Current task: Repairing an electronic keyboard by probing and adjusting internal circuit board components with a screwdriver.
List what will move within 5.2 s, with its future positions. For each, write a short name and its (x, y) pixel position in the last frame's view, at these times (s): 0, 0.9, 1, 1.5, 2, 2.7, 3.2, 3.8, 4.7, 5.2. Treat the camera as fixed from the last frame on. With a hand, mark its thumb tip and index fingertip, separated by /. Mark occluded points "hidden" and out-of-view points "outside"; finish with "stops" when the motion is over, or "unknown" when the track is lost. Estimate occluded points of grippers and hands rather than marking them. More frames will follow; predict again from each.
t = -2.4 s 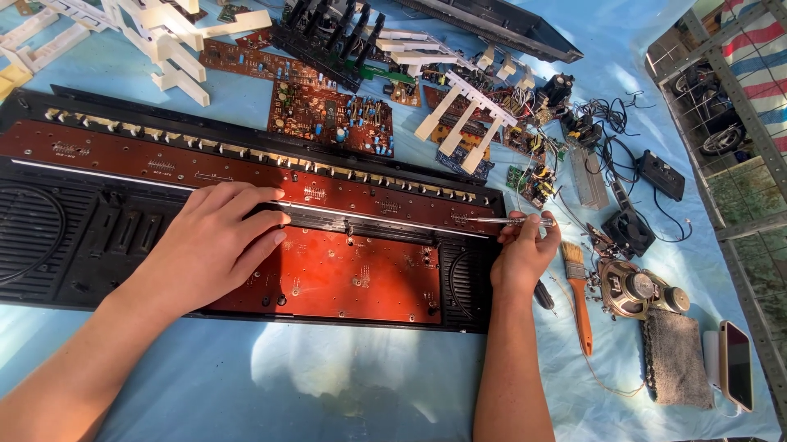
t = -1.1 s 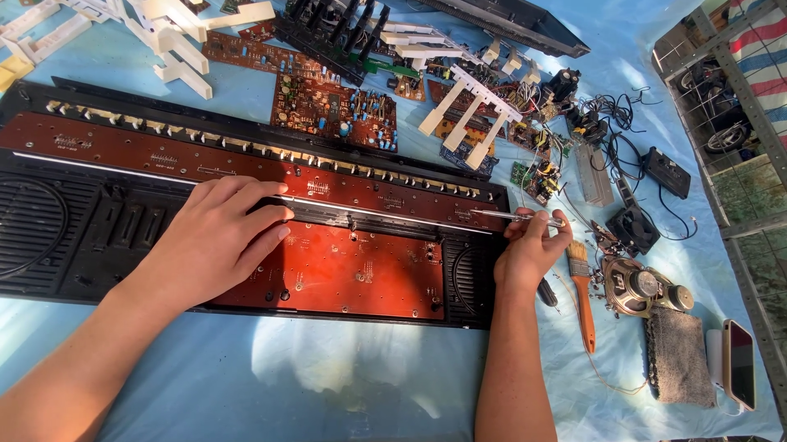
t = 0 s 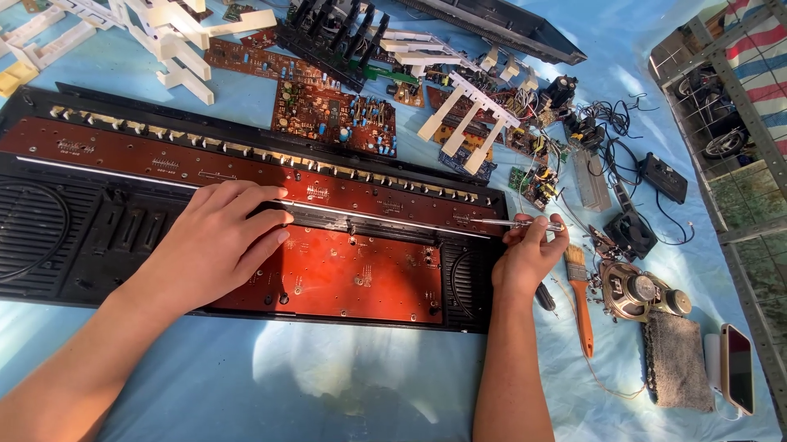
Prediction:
right hand: (546, 220)/(549, 219) (541, 220)/(545, 216) (543, 217)/(546, 214) (535, 211)/(555, 210) stops

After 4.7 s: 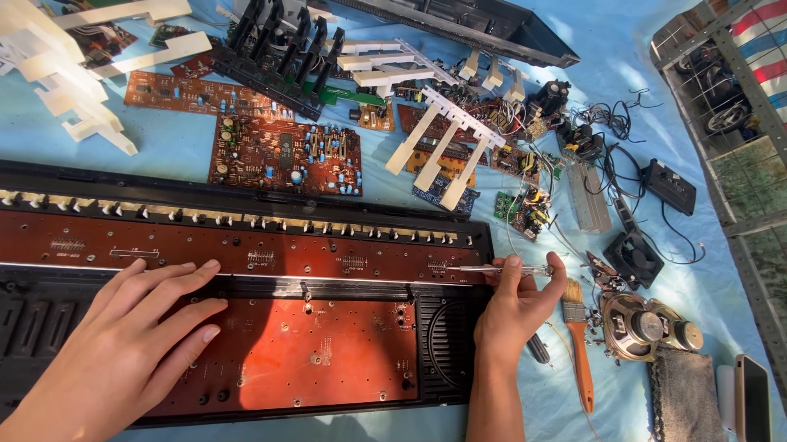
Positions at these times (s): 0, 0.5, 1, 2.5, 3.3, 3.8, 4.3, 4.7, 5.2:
clear-handled tester screwdriver: (499, 269) (498, 268) (500, 269) (499, 269) (498, 268) (504, 271) (499, 271) (509, 267) (472, 281)
right hand: (518, 260)/(546, 257) (519, 262)/(548, 253) (519, 260)/(548, 256) (518, 259)/(547, 255) (515, 257)/(544, 254) (524, 263)/(545, 268) (562, 269)/(537, 270) (558, 258)/(535, 265) (478, 295)/(471, 276)

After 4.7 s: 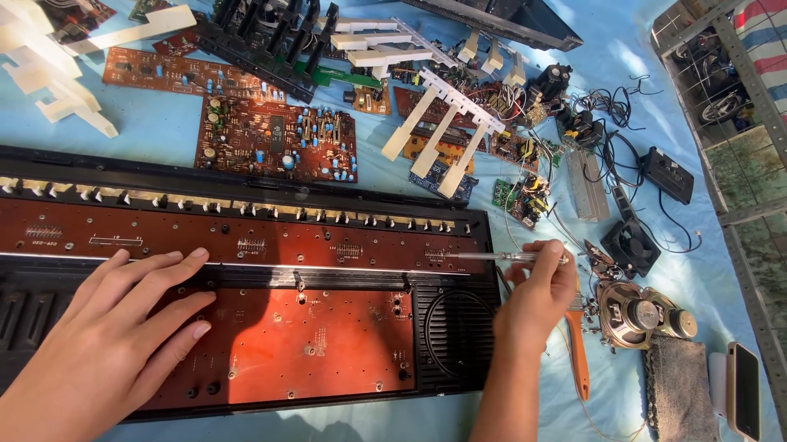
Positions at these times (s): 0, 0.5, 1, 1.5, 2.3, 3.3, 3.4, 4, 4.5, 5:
clear-handled tester screwdriver: (507, 257) (469, 271) (488, 272) (484, 272) (483, 267) stops
right hand: (557, 247)/(533, 254) (475, 285)/(468, 266) (488, 276)/(485, 265) (489, 275)/(483, 266) (482, 269)/(480, 264) stops

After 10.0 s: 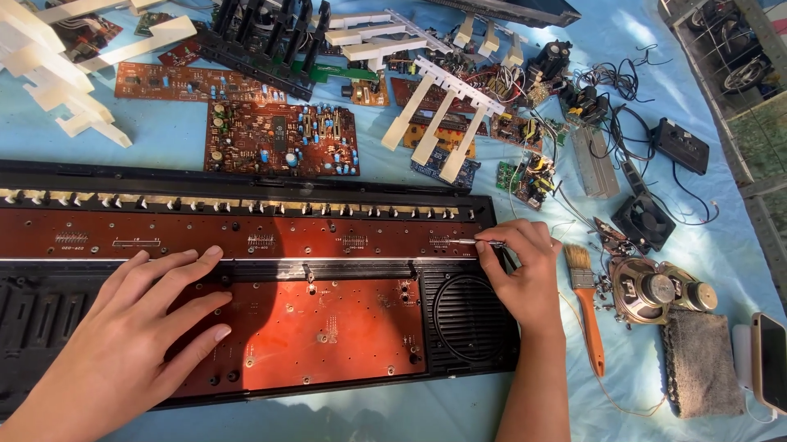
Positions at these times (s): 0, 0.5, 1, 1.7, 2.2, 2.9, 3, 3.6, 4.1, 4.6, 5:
clear-handled tester screwdriver: (487, 243) (491, 241) (494, 244) (492, 246) (486, 247) (488, 253) (488, 252) (487, 256) (491, 251) (526, 236) (458, 245)
left hand: (220, 335)/(226, 299) (220, 334)/(228, 298) (217, 316)/(226, 278) (216, 312)/(226, 279) (217, 328)/(228, 292) (217, 330)/(226, 296) (218, 331)/(226, 295) (218, 331)/(226, 295) (217, 331)/(223, 297) (220, 331)/(225, 296) (223, 333)/(227, 300)
right hand: (479, 244)/(476, 244) (490, 243)/(491, 235) (486, 245)/(489, 240) (488, 247)/(503, 235) (484, 235)/(512, 259) (487, 232)/(514, 269) (486, 234)/(514, 271) (483, 235)/(515, 280) (482, 238)/(514, 263) (508, 239)/(509, 241) (457, 251)/(451, 247)

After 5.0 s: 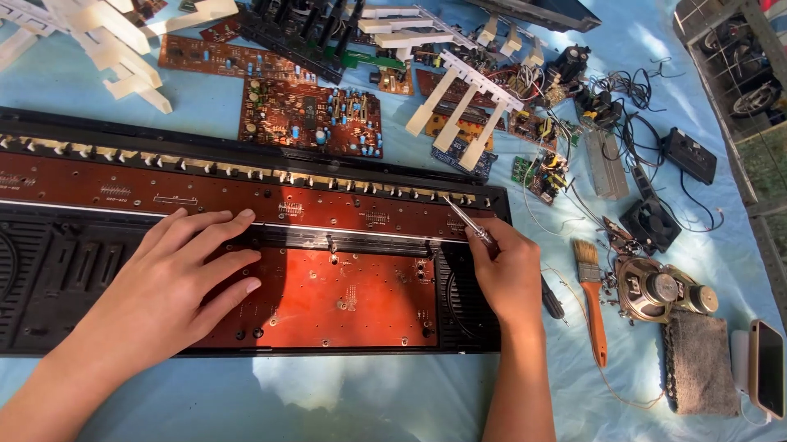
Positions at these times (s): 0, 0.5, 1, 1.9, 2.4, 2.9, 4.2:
clear-handled tester screwdriver: (473, 226) (462, 226) (463, 227) (548, 213) (503, 207) (454, 221) (355, 249)
left hand: (252, 287)/(257, 257) (257, 284)/(258, 255) (259, 283)/(257, 256) (251, 287)/(255, 254) (253, 284)/(252, 257) (250, 285)/(249, 257) (197, 400)/(262, 280)
right hand: (472, 231)/(467, 228) (473, 240)/(465, 228) (471, 241)/(464, 232) (551, 223)/(542, 218) (504, 218)/(518, 213) (459, 232)/(468, 224) (382, 266)/(375, 250)

